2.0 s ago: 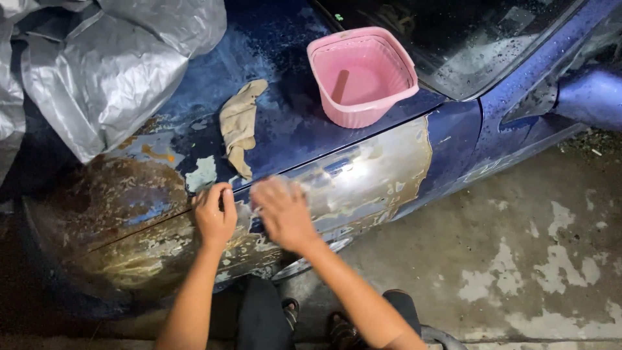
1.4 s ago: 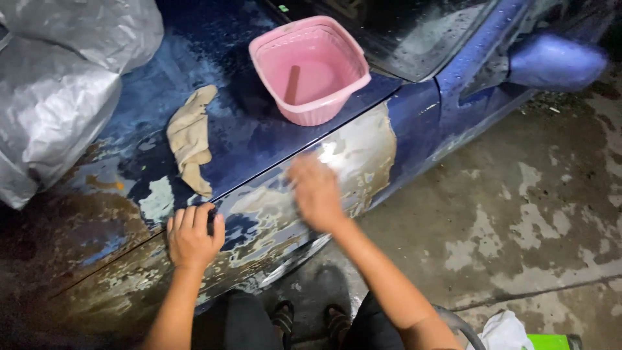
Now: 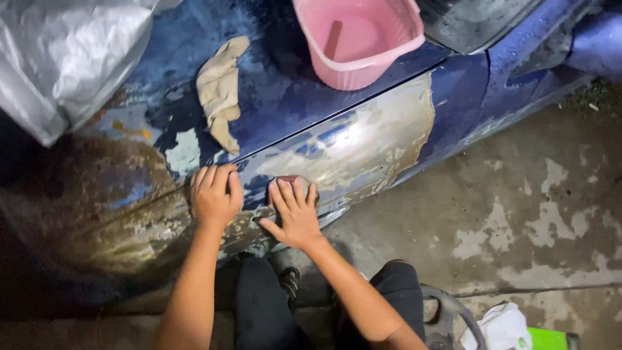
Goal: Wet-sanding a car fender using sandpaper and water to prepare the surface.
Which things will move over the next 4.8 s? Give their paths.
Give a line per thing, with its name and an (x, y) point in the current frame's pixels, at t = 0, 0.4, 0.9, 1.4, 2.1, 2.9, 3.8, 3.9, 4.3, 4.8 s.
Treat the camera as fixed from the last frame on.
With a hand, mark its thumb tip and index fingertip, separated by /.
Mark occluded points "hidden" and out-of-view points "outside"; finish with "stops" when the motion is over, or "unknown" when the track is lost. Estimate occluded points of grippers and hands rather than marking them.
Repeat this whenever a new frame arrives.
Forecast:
reddish-brown sandpaper piece: (289, 188) (416, 133) (432, 116) (356, 158) (416, 112) (431, 114) (330, 181) (319, 187) (405, 158) (430, 152)
left hand: (234, 171)/(235, 169) (241, 166)/(235, 166) (240, 167)/(232, 164) (281, 155)/(278, 148) (288, 152)/(277, 143) (285, 152)/(275, 144) (283, 151)/(272, 145) stops
right hand: (260, 221)/(274, 180) (365, 144)/(405, 125) (379, 130)/(421, 106) (317, 178)/(342, 146) (367, 133)/(400, 102) (376, 127)/(417, 103) (291, 204)/(329, 165) (283, 215)/(310, 174) (365, 159)/(398, 153) (405, 147)/(429, 146)

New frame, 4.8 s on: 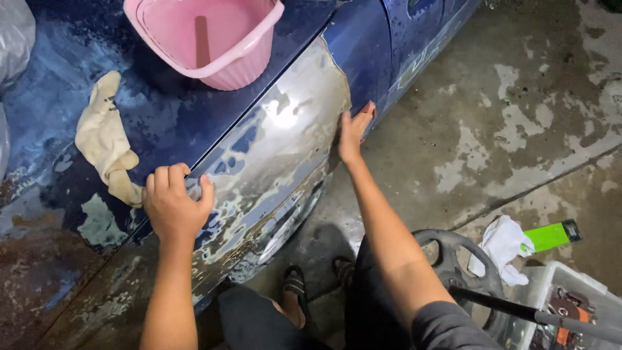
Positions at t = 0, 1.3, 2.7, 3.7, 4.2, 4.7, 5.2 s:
reddish-brown sandpaper piece: (368, 111) (306, 95) (350, 39) (318, 55) (301, 82) (276, 115) (315, 56)
right hand: (343, 115)/(366, 105) (280, 130)/(302, 80) (308, 86)/(334, 38) (274, 114)/(290, 56) (265, 135)/(283, 71) (257, 170)/(257, 109) (280, 114)/(288, 59)

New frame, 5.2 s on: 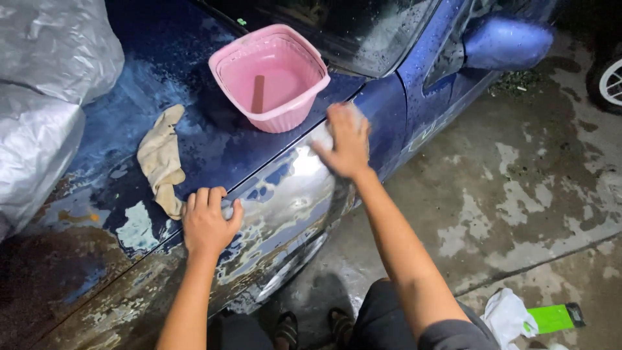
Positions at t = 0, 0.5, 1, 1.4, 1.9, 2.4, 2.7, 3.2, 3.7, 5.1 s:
reddish-brown sandpaper piece: (345, 116) (331, 125) (340, 130) (357, 108) (313, 136) (289, 169) (297, 161) (349, 134) (320, 136) (318, 140)
left hand: (236, 201)/(223, 197) (236, 201)/(222, 192) (235, 200)/(218, 185) (235, 199)/(219, 185) (237, 198)/(222, 185) (238, 198)/(224, 185) (238, 176)/(232, 164) (270, 84)/(274, 93) (319, 61)/(322, 77) (304, 76)/(312, 80)
right hand: (309, 157)/(323, 116) (302, 160)/(320, 116) (309, 169)/(321, 124) (322, 137)/(340, 100) (291, 175)/(303, 129) (273, 218)/(280, 164) (278, 199)/(288, 149) (304, 167)/(329, 129) (296, 165)/(310, 125) (292, 174)/(308, 132)

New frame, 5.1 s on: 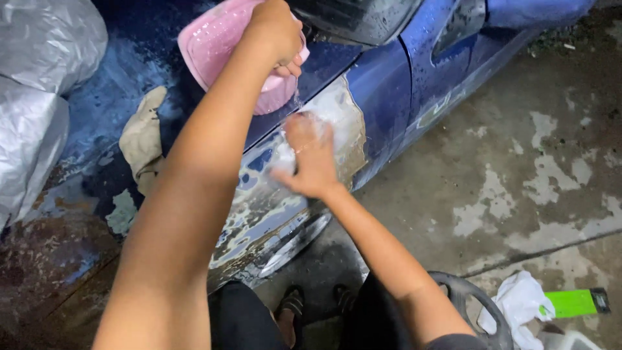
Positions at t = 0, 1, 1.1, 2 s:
reddish-brown sandpaper piece: (304, 128) (294, 143) (319, 118) (355, 129)
left hand: (288, 57)/(298, 60) (251, 186)/(249, 155) stops
right hand: (276, 165)/(294, 120) (263, 182)/(275, 134) (285, 157)/(299, 114) (302, 155)/(344, 118)

